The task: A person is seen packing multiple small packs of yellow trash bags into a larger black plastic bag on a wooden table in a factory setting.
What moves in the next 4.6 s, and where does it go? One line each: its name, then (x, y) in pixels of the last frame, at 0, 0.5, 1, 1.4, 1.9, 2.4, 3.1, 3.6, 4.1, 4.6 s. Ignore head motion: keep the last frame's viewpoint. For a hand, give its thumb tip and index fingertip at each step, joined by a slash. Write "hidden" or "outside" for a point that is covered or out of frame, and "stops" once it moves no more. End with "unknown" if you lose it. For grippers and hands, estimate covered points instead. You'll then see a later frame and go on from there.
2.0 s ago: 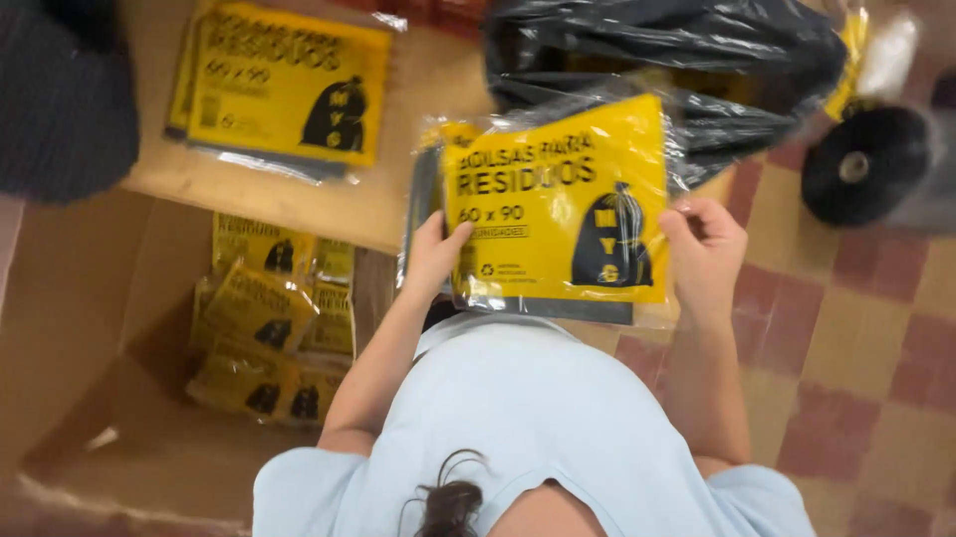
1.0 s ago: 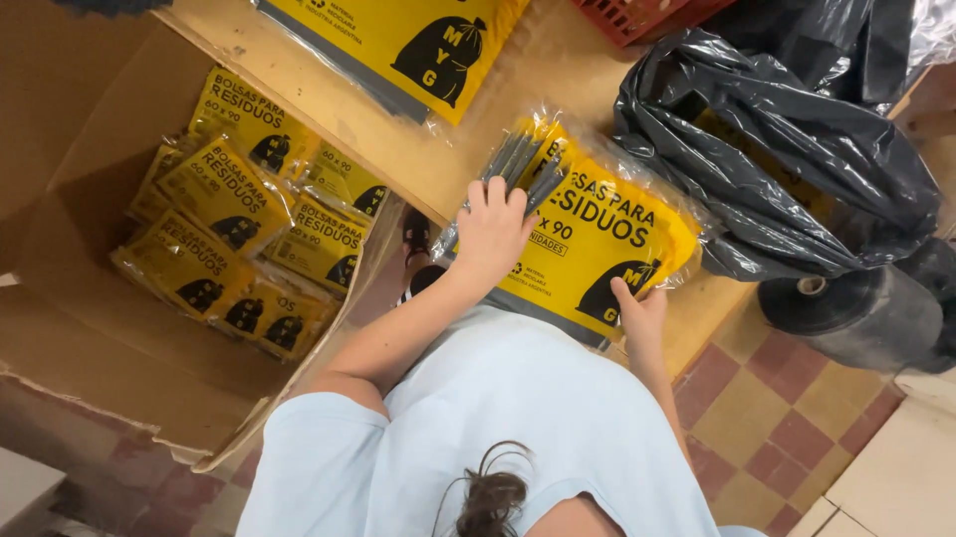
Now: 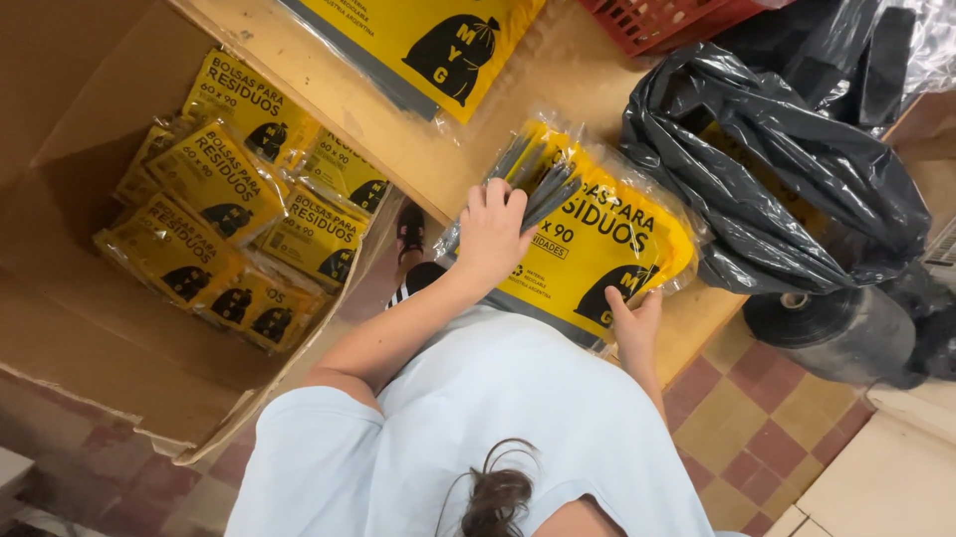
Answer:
stack of yellow trash bag packs: (575, 239) (568, 233) (567, 234) (571, 232) (573, 234) (572, 237) (561, 234) (579, 228) (598, 258) (589, 252)
yellow trash bag pack: (411, 36) (411, 36) (411, 36) (411, 36) (411, 36) (411, 36) (411, 36) outside (581, 59) (652, 254)
left hand: (531, 230)/(517, 211) (529, 232)/(504, 206) (526, 231)/(502, 201) (535, 225)/(510, 195) (540, 231)/(511, 185) (532, 228)/(510, 179) (529, 189)/(497, 145) outside (402, 26)/(398, 22) (534, 224)/(518, 198)
right hand: (609, 291)/(635, 282) (599, 287)/(634, 274) (592, 286)/(627, 271) (593, 286)/(626, 272) (595, 285)/(621, 271) (598, 289)/(623, 277) (591, 286)/(622, 276) (655, 267)/(682, 266) (661, 137)/(700, 95) (719, 283)/(722, 296)

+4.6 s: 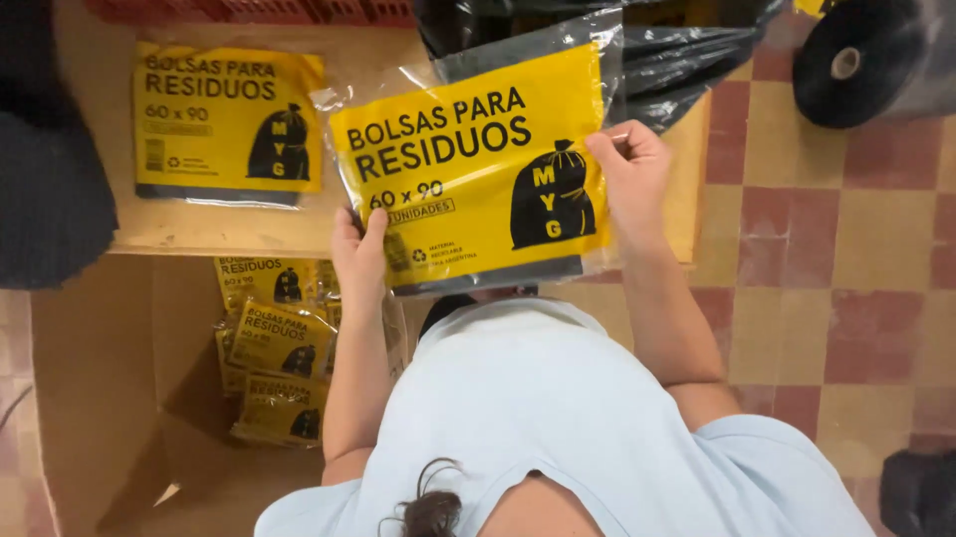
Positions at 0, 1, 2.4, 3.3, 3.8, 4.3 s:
stack of yellow trash bag packs: (471, 196) (490, 194) (477, 241) (603, 137) (632, 88) (608, 42)
yellow trash bag pack: (475, 164) (514, 192) hidden hidden hidden hidden
large black plastic bag: (642, 45) (642, 45) (642, 45) outside (572, 12) (556, 60)
left hand: (390, 212)/(374, 201) (419, 213)/(372, 208) (452, 266)/(455, 279) outside (519, 44)/(518, 22) (529, 170)/(520, 178)
right hand: (577, 136)/(586, 145) (564, 181)/(601, 174) (453, 225)/(460, 194) (657, 135)/(643, 143) (689, 91)/(667, 105) (639, 51)/(624, 61)

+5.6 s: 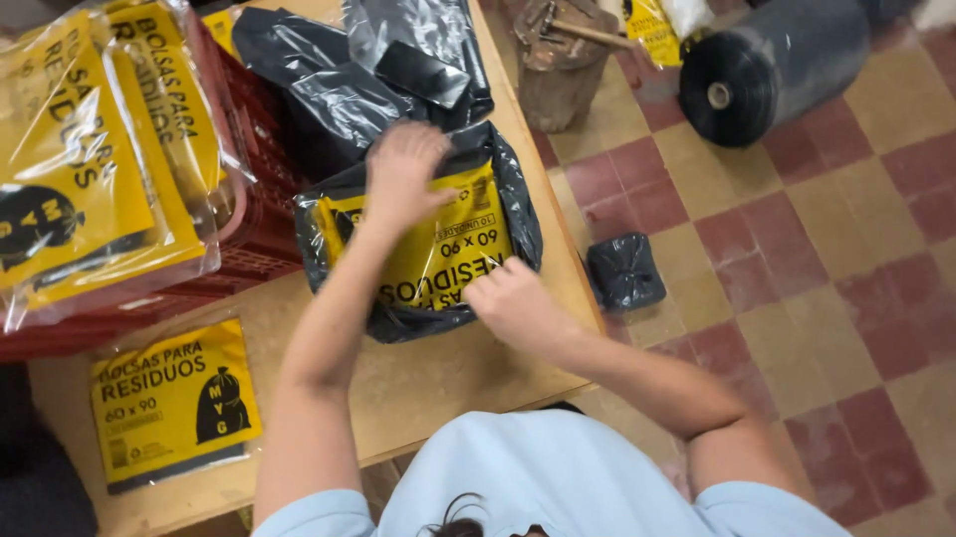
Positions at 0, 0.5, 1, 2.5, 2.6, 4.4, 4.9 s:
stack of yellow trash bag packs: (426, 242) (426, 242) (426, 242) (404, 325) (399, 338) hidden hidden
large black plastic bag: (421, 239) (398, 208) (409, 345) (351, 344) (346, 351) (373, 375) (352, 420)
left hand: (456, 198)/(447, 145) (309, 86)/(304, 120) (170, 296)/(198, 315) outside/(16, 394) outside/(9, 390) (145, 477)/(108, 495) (268, 514)/(177, 536)
right hand: (479, 296)/(480, 301) (490, 288)/(508, 307) (531, 294)/(524, 305) (318, 304)/(331, 282) (308, 309)/(324, 286) unknown

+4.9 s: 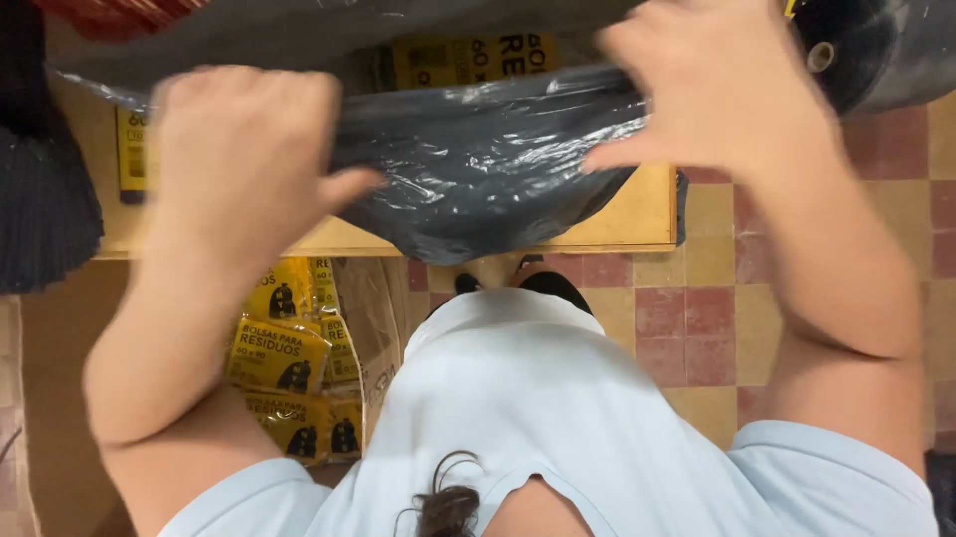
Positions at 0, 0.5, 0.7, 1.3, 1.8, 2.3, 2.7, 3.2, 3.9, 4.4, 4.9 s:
large black plastic bag: (463, 134) (466, 95) (487, 125) (492, 139) (479, 136) (477, 145) (476, 124) (477, 120) (478, 147) (473, 145) (484, 148)
blue-handled screwdriver: outside outside outside outside outside outside outside outside (518, 210) (556, 214) outside
right hand: (591, 168)/(642, 68) (489, 53)/(494, 55) (535, 96)/(515, 76) (503, 179)/(473, 96) (500, 149)/(490, 139) (492, 7)/outside outside outside (503, 237)/(513, 196) (537, 245)/(536, 200) outside

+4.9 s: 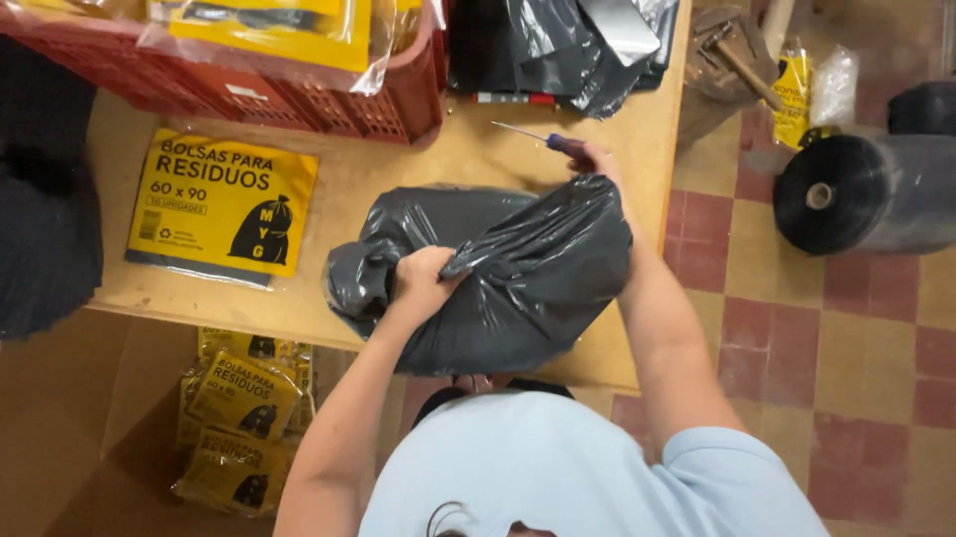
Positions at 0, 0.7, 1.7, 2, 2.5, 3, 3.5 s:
blue-handled screwdriver: (553, 142) (520, 141) stops
left hand: (470, 267)/(459, 261) (477, 264)/(464, 259) (440, 273)/(446, 273) (440, 271)/(441, 266) (455, 276)/(451, 277) (457, 277)/(449, 275) (413, 271)/(414, 274)
right hand: (585, 135)/(570, 136) (610, 229)/(595, 218) (504, 266)/(501, 256) (503, 257)/(502, 258) (492, 263)/(507, 275) (490, 263)/(509, 277) (503, 263)/(506, 269)

